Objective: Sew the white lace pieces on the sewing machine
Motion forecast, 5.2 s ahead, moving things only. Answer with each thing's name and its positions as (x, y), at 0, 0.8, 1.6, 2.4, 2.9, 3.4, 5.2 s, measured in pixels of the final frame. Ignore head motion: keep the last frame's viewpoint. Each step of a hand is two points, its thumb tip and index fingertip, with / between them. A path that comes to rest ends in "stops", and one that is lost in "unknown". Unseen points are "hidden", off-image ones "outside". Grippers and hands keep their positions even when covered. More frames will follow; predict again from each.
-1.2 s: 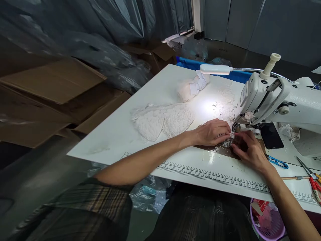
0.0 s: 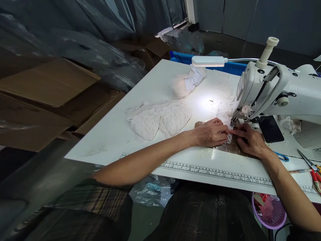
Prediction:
white lace piece: (227, 127) (226, 128) (223, 119) (223, 113) (222, 110) stops
left hand: (228, 138)/(224, 139) (226, 142)/(222, 142) (225, 139)/(226, 136) (226, 137)/(227, 130) (227, 136)/(229, 125) (227, 136)/(230, 122) (203, 135)/(200, 119)
right hand: (238, 136)/(228, 130) (237, 139)/(227, 135) (236, 135)/(229, 129) (236, 136)/(230, 128) (242, 133)/(236, 130) (242, 126)/(241, 124) (240, 134)/(237, 130)

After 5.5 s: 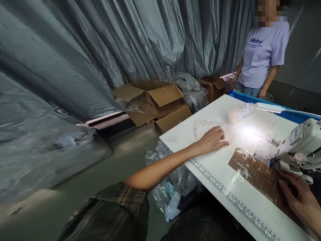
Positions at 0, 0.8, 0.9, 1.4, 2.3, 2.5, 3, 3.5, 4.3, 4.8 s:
white lace piece: (211, 132) (263, 195) (256, 188) (265, 184) (271, 182) (272, 181) (254, 170) stops
left hand: (228, 143)/(222, 141) (260, 188)/(258, 182) (252, 166)/(248, 161) (254, 164)/(252, 160) (260, 169)/(265, 172) (259, 185)/(261, 178) (254, 164)/(255, 150) (254, 164)/(251, 151) stops
right hand: (279, 180)/(276, 174) (281, 178)/(276, 174) (273, 185)/(273, 182) (279, 185)/(281, 182) (286, 184)/(292, 190) (282, 185)/(293, 190) (270, 171)/(268, 168) (272, 177)/(265, 165) (272, 187)/(260, 176) (271, 186)/(260, 177)

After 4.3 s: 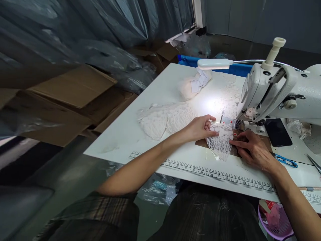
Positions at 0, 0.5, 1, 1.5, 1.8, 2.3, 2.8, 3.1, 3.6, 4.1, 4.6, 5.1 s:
white lace piece: (221, 139) (220, 140) (220, 140) (224, 144) (226, 141) (227, 140) (228, 140) (230, 138) (231, 133) (231, 129) (229, 130) (231, 128)
left hand: (219, 134)/(216, 121) (219, 136)/(216, 120) (219, 131)/(216, 117) (229, 136)/(229, 132) (232, 134)/(233, 130) (231, 134)/(235, 129) (231, 135)/(232, 137) (232, 135)/(233, 132) (234, 130)/(234, 124) (229, 139)/(228, 138) (233, 138)/(231, 135) (231, 136)/(229, 140)
right hand: (238, 146)/(228, 142) (238, 146)/(228, 142) (238, 146)/(228, 142) (238, 146)/(228, 142) (240, 144)/(229, 139) (240, 142)/(230, 138) (240, 143)/(231, 138) (240, 140)/(232, 133) (241, 137)/(235, 129) (249, 136)/(242, 131) (235, 139)/(235, 140) (238, 145)/(228, 142)

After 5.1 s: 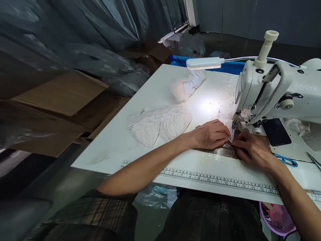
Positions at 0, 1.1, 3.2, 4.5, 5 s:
white lace piece: (228, 129) (227, 128) (222, 112) (226, 112) (226, 112)
left hand: (228, 138)/(227, 142) (228, 147)/(224, 146) (230, 143)/(232, 128) (168, 117)/(165, 109) (140, 114)/(146, 113)
right hand: (236, 147)/(226, 144) (240, 142)/(229, 136) (249, 128)/(246, 135) unknown

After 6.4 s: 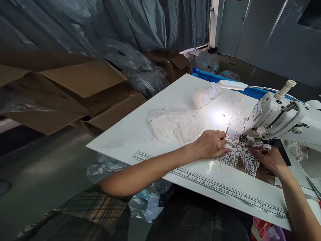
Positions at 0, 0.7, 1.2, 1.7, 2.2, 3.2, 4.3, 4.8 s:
white lace piece: (238, 154) (227, 156) (226, 152) (226, 155) (225, 154) (225, 153) (226, 156) (230, 154)
left hand: (232, 151)/(221, 144) (229, 148)/(229, 137) (228, 146)/(225, 133) (228, 150)/(226, 135) (225, 148)/(223, 132) (225, 147)/(223, 133) (230, 149)/(229, 148) (236, 148)/(237, 143)
right hand: (250, 148)/(259, 155) (243, 151)/(237, 145) (240, 154)/(233, 145) (244, 156)/(238, 151) (240, 156)/(232, 147) (241, 161)/(232, 155) (240, 162)/(231, 156) (243, 159)/(235, 151)

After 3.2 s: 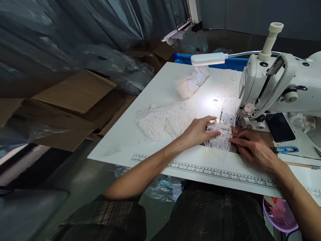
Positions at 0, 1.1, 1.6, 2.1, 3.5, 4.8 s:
white lace piece: (219, 139) (222, 142) (226, 139) (227, 138) (229, 130) (231, 127)
left hand: (220, 133)/(216, 119) (225, 134)/(226, 132) (232, 132)/(233, 126) (232, 133)/(234, 126) (232, 123)/(232, 115) (231, 135)/(229, 138)
right hand: (238, 144)/(228, 139) (238, 145)/(228, 141) (240, 142)/(231, 135) (239, 141)/(231, 135) (243, 134)/(239, 125) (244, 136)/(238, 126)

